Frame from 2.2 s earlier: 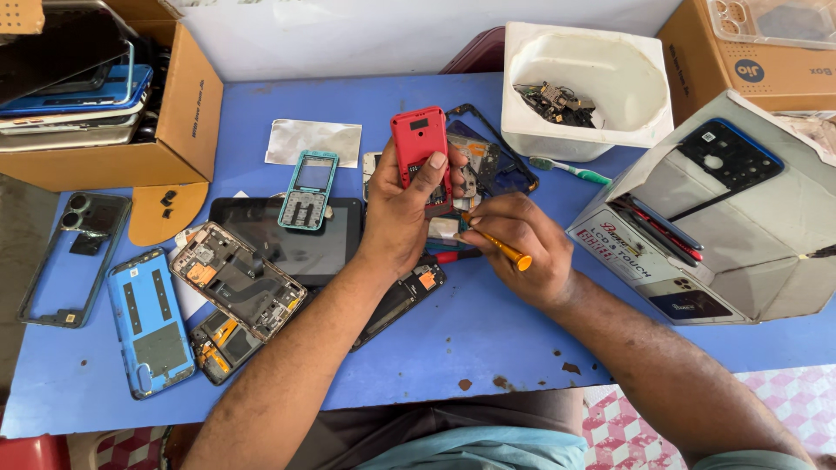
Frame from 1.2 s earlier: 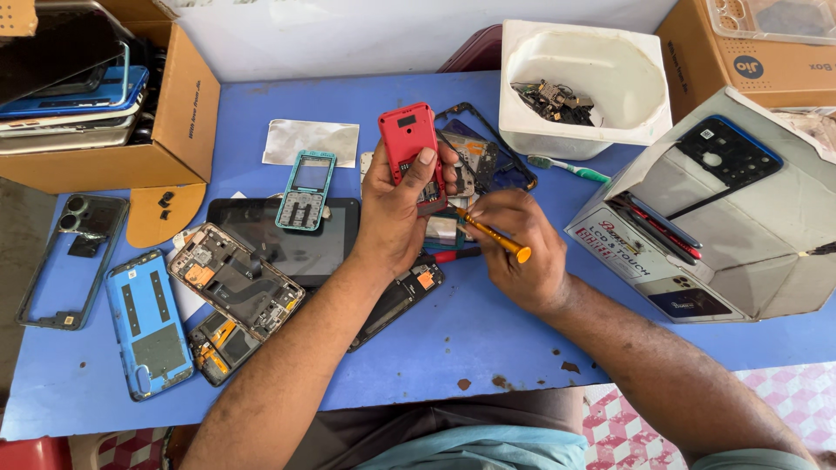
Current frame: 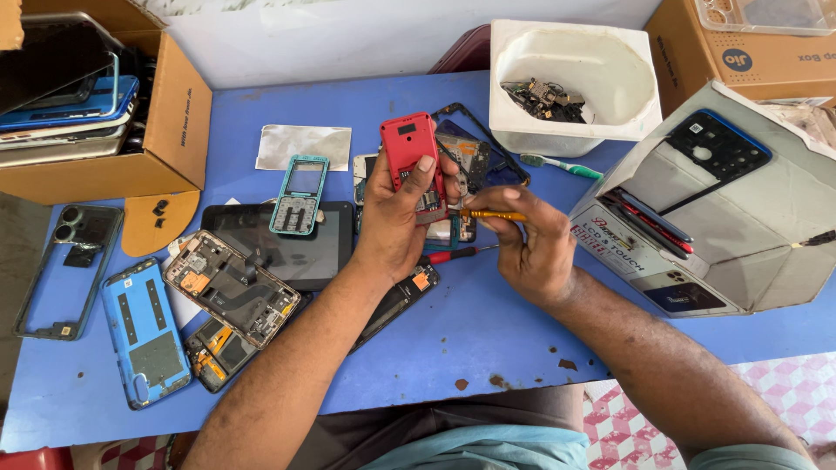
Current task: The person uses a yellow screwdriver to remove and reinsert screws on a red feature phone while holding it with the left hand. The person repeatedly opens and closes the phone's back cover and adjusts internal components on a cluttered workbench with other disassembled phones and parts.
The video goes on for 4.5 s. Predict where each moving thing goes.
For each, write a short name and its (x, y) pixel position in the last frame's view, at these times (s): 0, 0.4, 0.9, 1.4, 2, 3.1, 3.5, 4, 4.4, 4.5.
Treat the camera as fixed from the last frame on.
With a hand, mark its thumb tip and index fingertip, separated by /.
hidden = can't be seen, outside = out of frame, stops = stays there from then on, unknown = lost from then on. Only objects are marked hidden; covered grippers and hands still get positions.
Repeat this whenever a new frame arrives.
red feature phone: (414, 164) (413, 167) (416, 164) (420, 168) (422, 171) (427, 172) stops
yellow screwdriver: (489, 214) (485, 226) (469, 221) (470, 213) (506, 220) (490, 226) (479, 230) (496, 219) stops
left hand: (427, 159)/(432, 130) (426, 160)/(432, 131) (426, 161)/(433, 136) (380, 150)/(437, 134) (380, 149)/(440, 136) (386, 155)/(444, 131) stops
right hand: (490, 211)/(515, 191) (484, 224)/(505, 213) (461, 225)/(481, 215) (464, 222)/(483, 199) (493, 221)/(539, 187) (477, 230)/(515, 210) (475, 230)/(511, 211) (480, 219)/(521, 201) (480, 227)/(517, 203) (480, 225)/(516, 208)

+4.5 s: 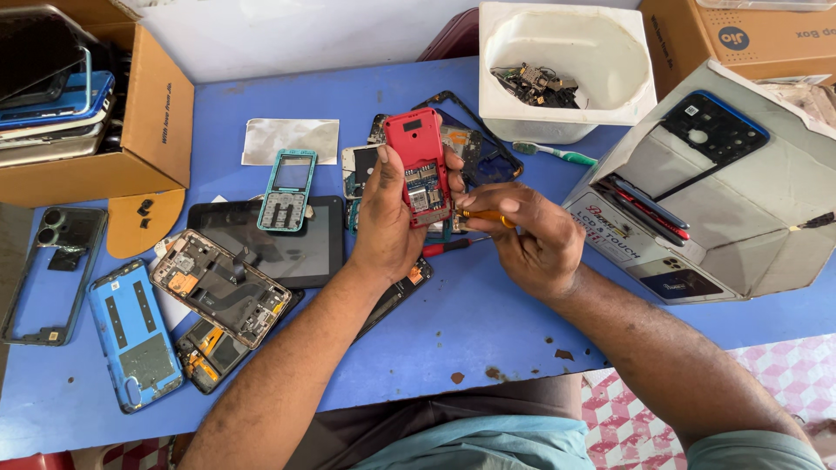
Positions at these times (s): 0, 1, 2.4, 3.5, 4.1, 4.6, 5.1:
red feature phone: (419, 166) (415, 166) (418, 167) (428, 174) (420, 167) (420, 167) (368, 185)
yellow screwdriver: (485, 215) (472, 222) (475, 221) (467, 218) (504, 208) (487, 180) (423, 265)
left hand: (377, 146)/(435, 125) (372, 147)/(432, 122) (376, 147)/(435, 123) (385, 150)/(446, 144) (379, 149)/(435, 127) (373, 146)/(424, 138) (305, 145)/(376, 179)
right hand: (472, 218)/(508, 199) (472, 219)/(491, 218) (470, 218)/(493, 213) (455, 227)/(484, 207) (494, 213)/(539, 184) (480, 196)/(495, 153) (441, 262)/(425, 212)

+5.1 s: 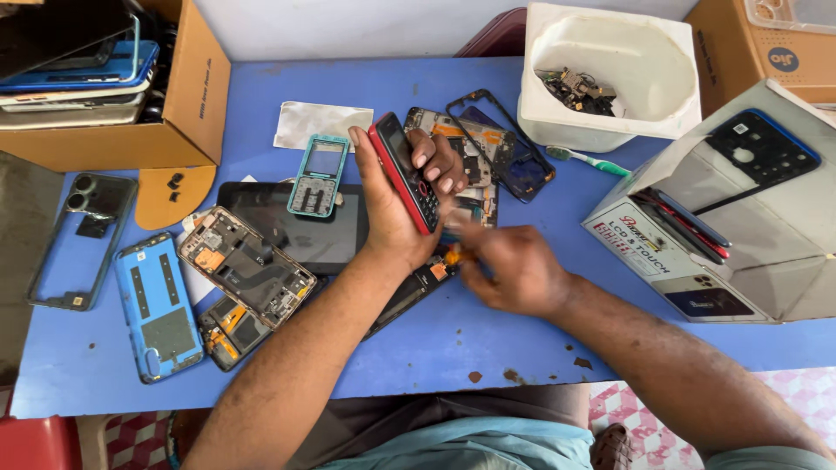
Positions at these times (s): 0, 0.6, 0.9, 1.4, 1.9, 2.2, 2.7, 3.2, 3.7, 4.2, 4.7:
red feature phone: (405, 174) (429, 176) (449, 187) (450, 189) (445, 184) (448, 190) (452, 202) (454, 206) stops
yellow screwdriver: (452, 258) (497, 231) (494, 216) (495, 222) (507, 233) (502, 233) (503, 240) (499, 234) (493, 233) (497, 225) (504, 227)
left hand: (345, 128)/(412, 168) (391, 137)/(437, 167) (420, 143)/(470, 162) (419, 137)/(475, 134) (406, 133)/(477, 141) (414, 143)/(451, 144) (428, 150)/(454, 159) (433, 154)/(456, 158) (433, 152)/(458, 159) (437, 150)/(458, 153) (440, 148)/(455, 147)
right hand: (469, 257)/(460, 205) (476, 233)/(477, 195) (476, 238)/(474, 190) (480, 246)/(476, 190) (480, 240)/(479, 206) (480, 242)/(476, 210) (484, 242)/(475, 199) (484, 249)/(468, 200) (483, 249)/(464, 207) (480, 253)/(473, 192) (480, 251)/(473, 191)

